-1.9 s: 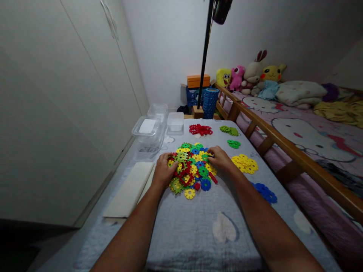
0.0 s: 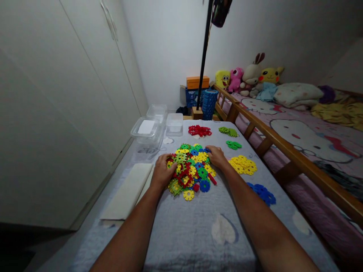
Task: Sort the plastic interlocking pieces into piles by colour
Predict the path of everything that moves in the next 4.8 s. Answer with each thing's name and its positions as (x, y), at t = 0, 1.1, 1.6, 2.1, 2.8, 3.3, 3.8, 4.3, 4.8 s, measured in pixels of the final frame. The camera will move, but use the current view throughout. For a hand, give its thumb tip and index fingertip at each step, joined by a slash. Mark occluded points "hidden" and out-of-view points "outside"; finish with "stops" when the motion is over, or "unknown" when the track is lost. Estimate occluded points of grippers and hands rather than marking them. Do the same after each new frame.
blue flower disc: (207, 151) (245, 183) hidden hidden hidden hidden hidden hidden hidden
red plastic stick: (212, 179) (212, 179) (212, 179) (213, 176) (211, 139) hidden hidden hidden hidden
right hand: (209, 153)/(204, 149) (243, 177)/(241, 179) (233, 180)/(228, 181) (216, 179)/(215, 180) (211, 143)/(211, 143) unknown

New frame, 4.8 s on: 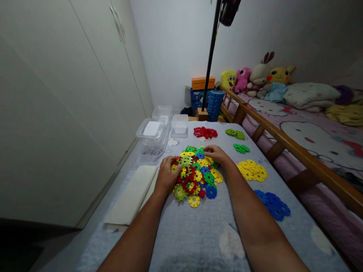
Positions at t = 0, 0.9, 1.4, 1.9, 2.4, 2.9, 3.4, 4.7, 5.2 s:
blue flower disc: (202, 150) (212, 152) (248, 178) (261, 196) hidden hidden hidden hidden hidden
green flower disc: (209, 178) (209, 178) (209, 178) (209, 178) (209, 178) (210, 177) (212, 175) (235, 156) (250, 151)
right hand: (204, 154)/(203, 152) (213, 150)/(213, 149) (248, 174)/(246, 173) (266, 197)/(263, 199) (238, 185)/(236, 183) (211, 178)/(211, 175) (214, 176)/(216, 176) (238, 155)/(239, 154) (249, 149)/(252, 148)

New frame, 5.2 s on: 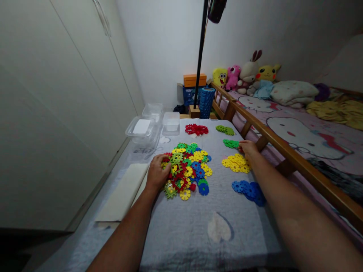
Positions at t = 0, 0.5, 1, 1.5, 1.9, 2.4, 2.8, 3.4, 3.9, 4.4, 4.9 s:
yellow flower disc: (204, 154) (204, 154) (205, 154) (219, 149) (239, 154) (241, 158) hidden hidden hidden hidden hidden
blue flower disc: (208, 159) (208, 159) (208, 159) (208, 159) (208, 159) (208, 159) (208, 159) (210, 157) (220, 157) (239, 181) (240, 187)
right hand: (237, 144)/(240, 142) (231, 144)/(231, 141) (209, 156)/(204, 154) (222, 148)/(219, 149) (241, 153)/(238, 153) (244, 160)/(239, 159) (234, 157)/(228, 156) (211, 161)/(207, 153) (221, 159)/(219, 154) (239, 186)/(232, 178) (238, 190)/(232, 187)

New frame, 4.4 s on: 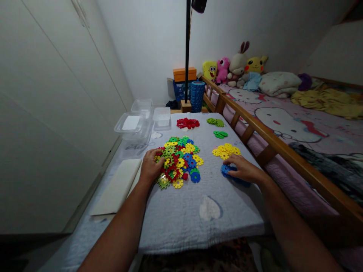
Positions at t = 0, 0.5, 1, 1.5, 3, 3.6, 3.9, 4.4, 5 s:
blue flower disc: (192, 163) (192, 163) (192, 164) (208, 160) hidden hidden hidden hidden hidden
blue flower disc: (195, 178) (195, 178) (195, 178) (195, 178) (195, 178) (206, 169) (238, 169) (244, 172) hidden
right hand: (228, 172)/(222, 166) (227, 176)/(222, 174) (191, 167)/(191, 158) (209, 166)/(205, 158) (208, 176)/(205, 172) (207, 173)/(202, 166) (234, 171)/(232, 165) (240, 172)/(236, 167) (188, 161)/(188, 157)

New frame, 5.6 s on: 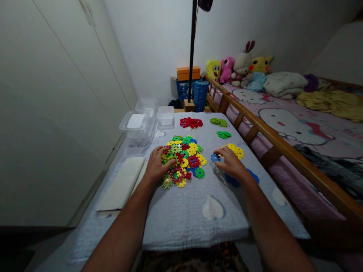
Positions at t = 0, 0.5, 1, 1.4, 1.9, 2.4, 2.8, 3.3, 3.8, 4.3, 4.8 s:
blue flower disc: (216, 157) (251, 176) (245, 172) hidden hidden hidden hidden hidden hidden hidden hidden
red toothed ring piece: (193, 162) (193, 162) (193, 162) (193, 162) (195, 161) (194, 160) (196, 146) (198, 127) (192, 122) (189, 122) hidden
left hand: (174, 160)/(170, 150) (176, 182)/(174, 155) (179, 178)/(175, 154) (178, 165)/(172, 150) (172, 155)/(169, 149) stops
right hand: (216, 162)/(212, 155) (251, 181)/(244, 172) (239, 174)/(234, 167) (200, 166)/(197, 161) (201, 165)/(198, 166) (202, 165)/(199, 166) (204, 151)/(202, 152) (201, 132)/(199, 131) (194, 126)/(192, 125) (193, 125)/(190, 124) (189, 140)/(187, 141)

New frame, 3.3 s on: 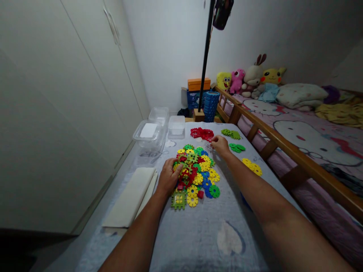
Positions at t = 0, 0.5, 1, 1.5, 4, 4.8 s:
red toothed ring piece: (210, 139) (204, 133) (201, 133) hidden hidden hidden
lime green toothed piece: (192, 158) (192, 158) (192, 158) (192, 158) (232, 134) (233, 135)
right hand: (213, 144)/(211, 142) (205, 137)/(203, 136) (204, 136)/(201, 134) (200, 152)/(198, 152) (231, 133)/(234, 131) (190, 160)/(189, 159)

